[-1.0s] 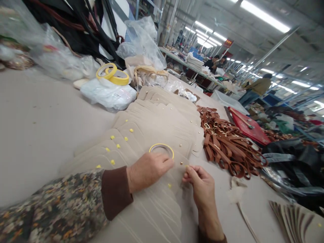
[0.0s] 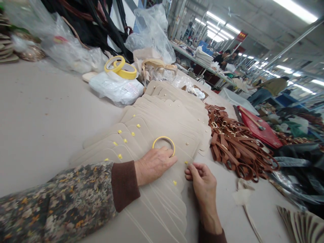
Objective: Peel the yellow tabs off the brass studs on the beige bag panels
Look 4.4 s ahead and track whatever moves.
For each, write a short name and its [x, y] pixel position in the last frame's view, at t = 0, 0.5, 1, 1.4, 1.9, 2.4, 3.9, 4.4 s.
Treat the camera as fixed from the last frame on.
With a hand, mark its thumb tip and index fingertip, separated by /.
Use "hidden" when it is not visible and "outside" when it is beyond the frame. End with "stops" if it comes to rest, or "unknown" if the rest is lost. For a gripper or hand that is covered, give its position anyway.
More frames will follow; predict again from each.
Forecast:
thin yellow tape roll: [164, 148] [165, 149] [169, 149] [172, 152] [168, 151] [168, 150] [163, 146] [169, 149]
left hand: [169, 162]/[169, 165] [171, 162]/[170, 165] [177, 163]/[185, 157] [178, 167]/[187, 159] [174, 162]/[175, 168] [177, 161]/[175, 163] [171, 159]/[170, 162] [177, 165]/[184, 159]
right hand: [190, 164]/[192, 165] [188, 163]/[185, 164] [183, 171]/[182, 173] [183, 168]/[178, 166] [184, 167]/[180, 168] [189, 160]/[187, 165] [181, 162]/[179, 165] [187, 167]/[184, 162]

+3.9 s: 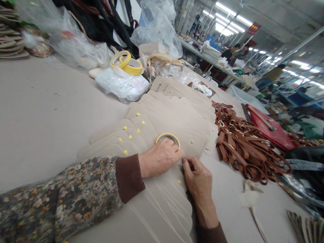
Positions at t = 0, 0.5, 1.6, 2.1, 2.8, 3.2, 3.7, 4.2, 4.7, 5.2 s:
thin yellow tape roll: [168, 144] [174, 147] [168, 142] [168, 143] [168, 143] [167, 138] [167, 142] [166, 134] [170, 128] [168, 142]
left hand: [175, 157]/[175, 160] [182, 163]/[189, 158] [176, 155]/[175, 158] [174, 156]/[174, 159] [175, 154]/[176, 158] [172, 151]/[174, 154] [174, 156]/[175, 158] [174, 146]/[176, 147] [178, 140]/[178, 140] [174, 156]/[175, 157]
right hand: [186, 161]/[184, 164] [192, 166]/[189, 161] [194, 155]/[193, 156] [190, 151]/[190, 152] [190, 156]/[188, 158] [193, 155]/[192, 154] [191, 152]/[189, 151] [197, 153]/[191, 148] [198, 155]/[189, 148] [193, 154]/[191, 148]

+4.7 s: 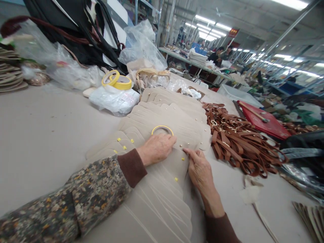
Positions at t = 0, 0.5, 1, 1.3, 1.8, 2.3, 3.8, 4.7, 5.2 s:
thin yellow tape roll: [163, 134] [162, 148] [164, 144] [167, 148] [167, 148] [169, 150] [159, 147] [166, 147] [168, 149]
left hand: [171, 145]/[172, 145] [170, 161]/[171, 162] [173, 157]/[176, 157] [175, 163]/[185, 153] [175, 164]/[180, 156] [177, 161]/[175, 166] [168, 158]/[168, 161] [169, 160]/[176, 161] [174, 164]/[183, 154]
right hand: [193, 157]/[184, 151] [188, 157]/[185, 151] [181, 170]/[180, 178] [183, 165]/[182, 158] [182, 165]/[179, 166] [184, 158]/[184, 163] [175, 167]/[177, 171] [178, 174]/[179, 185] [182, 166]/[177, 164]

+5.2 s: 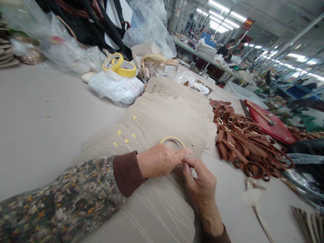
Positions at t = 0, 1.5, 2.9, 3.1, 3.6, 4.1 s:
thin yellow tape roll: [173, 146] [164, 145] [174, 147] [172, 147] [167, 145] [166, 149]
left hand: [177, 162]/[189, 152] [173, 157]/[172, 159] [180, 162]/[182, 160] [182, 161]/[180, 162] [176, 159]/[175, 161] [175, 161]/[173, 164]
right hand: [187, 165]/[182, 162] [187, 157]/[190, 158] [189, 164]/[185, 164] [187, 163]/[186, 163] [186, 164]/[186, 167] [183, 171]/[182, 177]

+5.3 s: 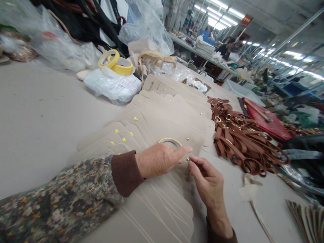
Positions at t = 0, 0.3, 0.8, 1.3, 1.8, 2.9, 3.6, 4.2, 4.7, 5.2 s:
thin yellow tape roll: [171, 146] [171, 147] [170, 145] [164, 142] [162, 143] [172, 143] [169, 145] [164, 138] stops
left hand: [180, 162]/[190, 151] [182, 164]/[186, 157] [179, 160]/[178, 163] [171, 156]/[171, 159] [170, 156]/[170, 159] [179, 157]/[182, 157] [178, 157]/[178, 159] [172, 151]/[172, 153] stops
right hand: [191, 164]/[188, 160] [186, 164]/[181, 164] [186, 159]/[183, 164] [188, 159]/[187, 163] [187, 160]/[191, 160] [188, 161]/[187, 155] [185, 161]/[184, 161] [183, 159]/[182, 161] [182, 157]/[185, 155] [181, 157]/[179, 158]

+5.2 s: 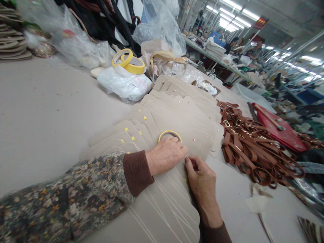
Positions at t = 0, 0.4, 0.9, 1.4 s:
thin yellow tape roll: [170, 141] [179, 144] [177, 144] [180, 146]
left hand: [180, 154]/[179, 157] [186, 157]/[189, 157] [184, 159]/[195, 154] [185, 163]/[191, 160]
right hand: [188, 160]/[186, 160] [188, 168]/[182, 169] [196, 166]/[194, 161] [194, 165]/[191, 165]

